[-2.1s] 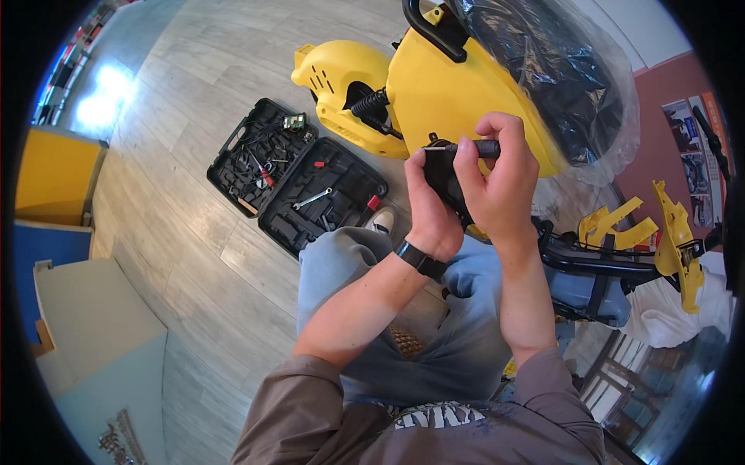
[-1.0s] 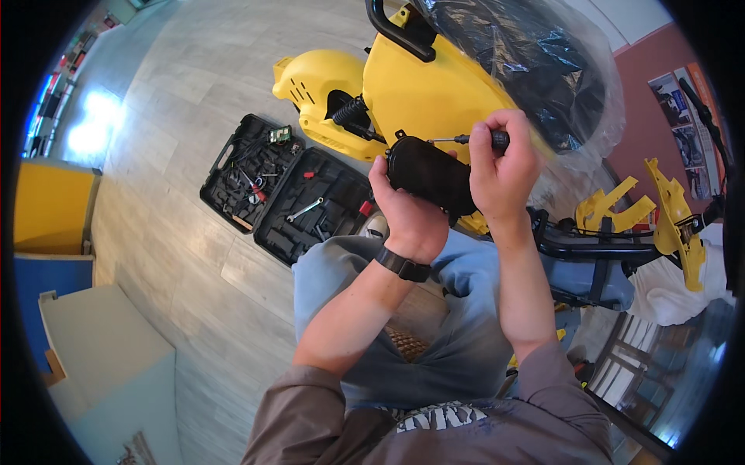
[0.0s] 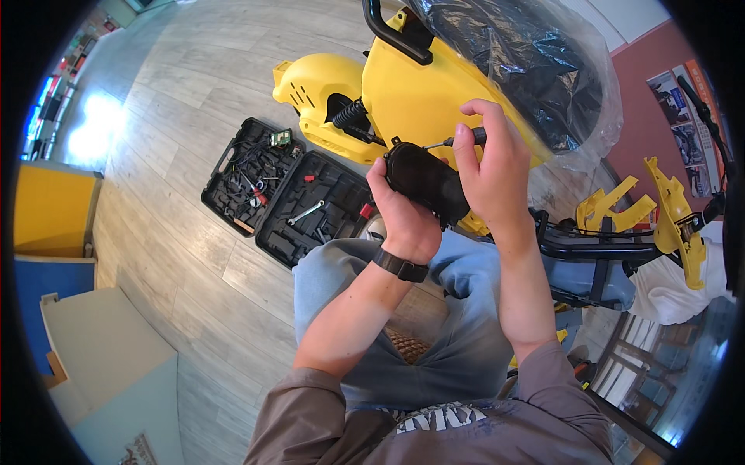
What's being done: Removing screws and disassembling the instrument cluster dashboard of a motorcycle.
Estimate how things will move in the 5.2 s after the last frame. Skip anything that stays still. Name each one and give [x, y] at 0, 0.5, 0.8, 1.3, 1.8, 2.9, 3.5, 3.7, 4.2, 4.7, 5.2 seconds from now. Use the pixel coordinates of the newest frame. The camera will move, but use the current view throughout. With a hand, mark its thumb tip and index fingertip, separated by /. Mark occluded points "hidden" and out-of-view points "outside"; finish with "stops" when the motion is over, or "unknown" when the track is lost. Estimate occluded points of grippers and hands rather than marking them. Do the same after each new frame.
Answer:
black-handled screwdriver: [452, 142] [452, 143] [451, 143] [454, 141] [457, 143] [453, 142] [456, 145] [456, 145] [458, 141] [456, 140] [492, 147]
right hand: [458, 122]/[468, 115] [454, 125]/[465, 121] [457, 131]/[465, 119] [456, 123]/[468, 125] [461, 128]/[475, 114] [458, 124]/[470, 115] [462, 132]/[473, 119] [463, 132]/[474, 118] [468, 123]/[480, 112] [459, 133]/[475, 117] [472, 131]/[486, 131]

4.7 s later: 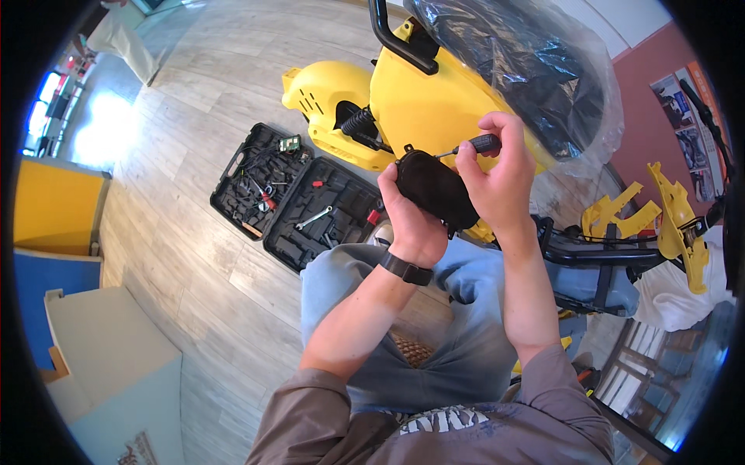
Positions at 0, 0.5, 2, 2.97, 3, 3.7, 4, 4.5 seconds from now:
black oval instrument cluster: [436, 192] [425, 183] [416, 170] [400, 169] [398, 167] [375, 155] [370, 155] [375, 161]
tinted oval plastic cover: [438, 189] [427, 179] [416, 166] [401, 164] [399, 163] [376, 152] [372, 152] [376, 157]
black-handled screwdriver: [462, 149] [496, 156] [442, 166] [477, 154] [477, 155] [449, 165] [478, 145] [438, 173]
left hand: [391, 166]/[434, 153] [376, 163]/[418, 147] [371, 163]/[414, 143] [350, 160]/[394, 134] [346, 158]/[390, 133] [314, 150]/[364, 117] [311, 154]/[359, 118] [318, 157]/[364, 124]
right hand: [465, 142]/[480, 126] [477, 140]/[491, 140] [417, 191]/[435, 158] [432, 178]/[447, 130] [434, 175]/[449, 125] [416, 191]/[427, 143] [446, 154]/[463, 143] [437, 163]/[452, 153]

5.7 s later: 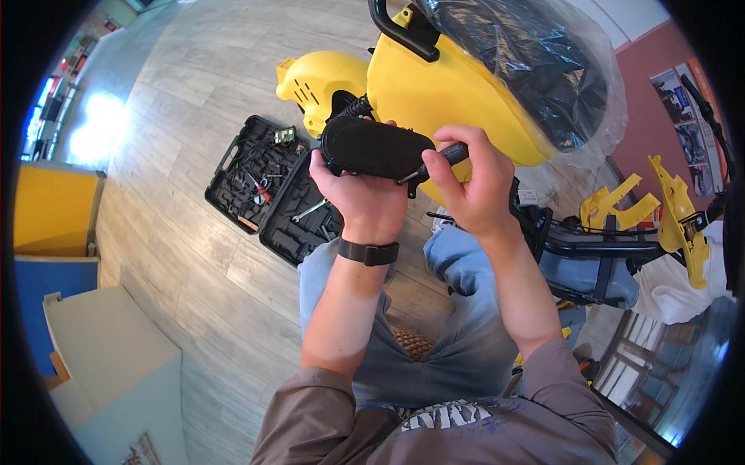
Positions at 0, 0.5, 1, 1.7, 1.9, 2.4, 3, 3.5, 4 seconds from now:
black-handled screwdriver: [426, 167] [422, 174] [422, 175] [428, 173] [427, 176] [468, 154] [467, 153] [455, 154] [456, 155]
right hand: [420, 155]/[441, 141] [420, 158]/[434, 146] [421, 165]/[431, 147] [433, 159]/[438, 140] [440, 169]/[438, 149] [480, 131]/[489, 137] [477, 127]/[487, 135] [459, 130]/[468, 133] [457, 142]/[468, 128]

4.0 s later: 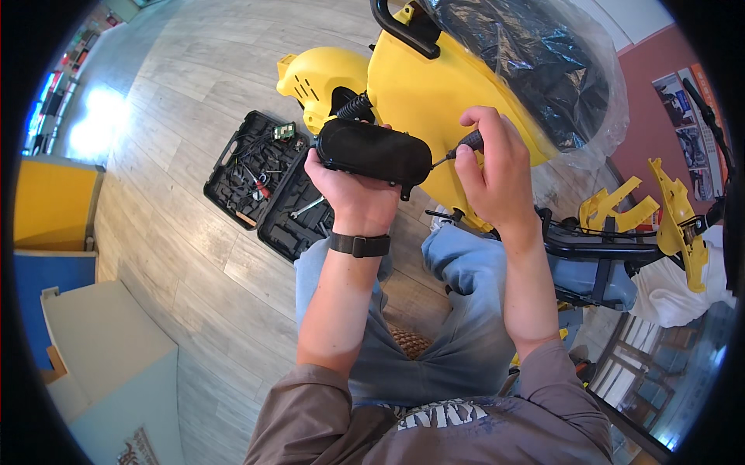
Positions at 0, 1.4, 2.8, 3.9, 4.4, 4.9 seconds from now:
black oval instrument cluster: [372, 155] [398, 160] [400, 156] [408, 160] [410, 163] [403, 168]
tinted oval plastic cover: [374, 151] [399, 157] [401, 151] [410, 154] [411, 157] [425, 143]
black-handled screwdriver: [455, 152] [472, 142] [434, 161] [433, 162] [434, 165] [456, 154]
left hand: [323, 144]/[364, 117] [342, 145]/[394, 122] [348, 143]/[399, 117] [361, 143]/[408, 121] [364, 145]/[408, 126] [360, 151]/[403, 127]
right hand: [457, 139]/[468, 126] [481, 121]/[496, 130] [414, 175]/[430, 141] [410, 180]/[425, 145] [414, 186]/[430, 154] [427, 175]/[449, 149]

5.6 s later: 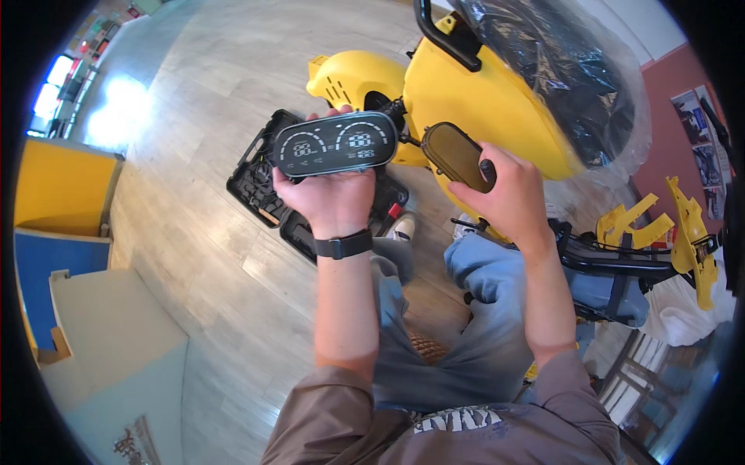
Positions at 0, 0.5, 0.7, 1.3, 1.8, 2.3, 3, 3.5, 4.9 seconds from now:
black oval instrument cluster: [335, 144] [340, 141] [347, 140] [341, 138] [348, 151] [377, 146] [359, 141] [370, 118] [445, 168]
tinted oval plastic cover: [458, 158] [453, 158] [454, 159] [454, 160] [458, 158] [482, 151] [473, 156] [470, 157] [447, 163]
black-handled screwdriver: [488, 173] [482, 173] [484, 172] [482, 173] [485, 172] [515, 171] [502, 168] [497, 169] [474, 178]
left hand: [281, 157]/[308, 111] [280, 153]/[318, 107] [284, 154]/[327, 106] [279, 155]/[322, 104] [289, 159]/[335, 116] [319, 154]/[368, 108] [294, 158]/[340, 105] [311, 141]/[355, 101] [409, 156]/[446, 141]
right hand: [456, 185]/[480, 165] [452, 186]/[474, 161] [454, 186]/[475, 160] [454, 186]/[476, 165] [460, 184]/[483, 166] [482, 179]/[506, 157] [474, 180]/[494, 160] [470, 182]/[490, 162] [450, 193]/[468, 164]

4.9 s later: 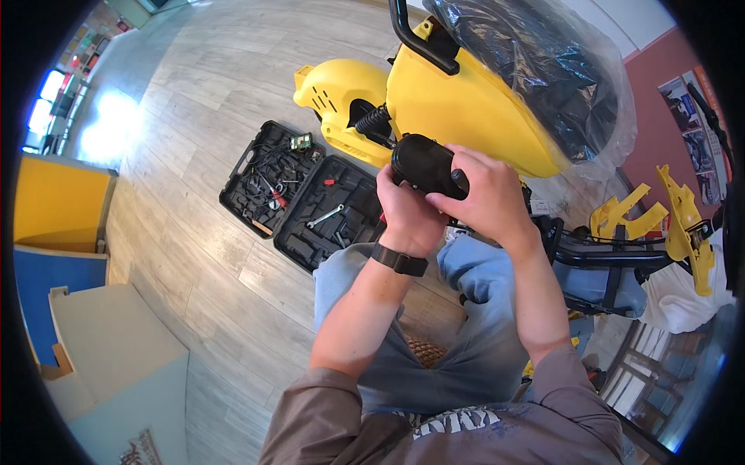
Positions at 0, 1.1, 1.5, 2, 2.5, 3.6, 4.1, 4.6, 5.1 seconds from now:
black oval instrument cluster: [431, 172] [430, 169] [430, 168] [430, 168] [430, 167] [391, 153] [397, 155] [400, 154] [402, 159]
tinted oval plastic cover: [432, 167] [431, 164] [431, 163] [431, 164] [432, 163] [392, 151] [399, 153] stops
black-handled screwdriver: [460, 180] [461, 178] [460, 177] [460, 178] [456, 179] [484, 157] stops
left hand: [395, 162]/[431, 145] [396, 162]/[434, 143] [396, 161]/[435, 142] [393, 161]/[433, 143] [421, 151]/[441, 147] [356, 135]/[391, 129] [363, 135]/[396, 132] stops
right hand: [437, 197]/[453, 167] [437, 194]/[453, 165] [437, 192]/[453, 163] [438, 193]/[453, 163] [438, 196]/[458, 174] [451, 151]/[469, 161] [447, 155]/[474, 163] [449, 153]/[480, 163] [454, 152]/[472, 164]

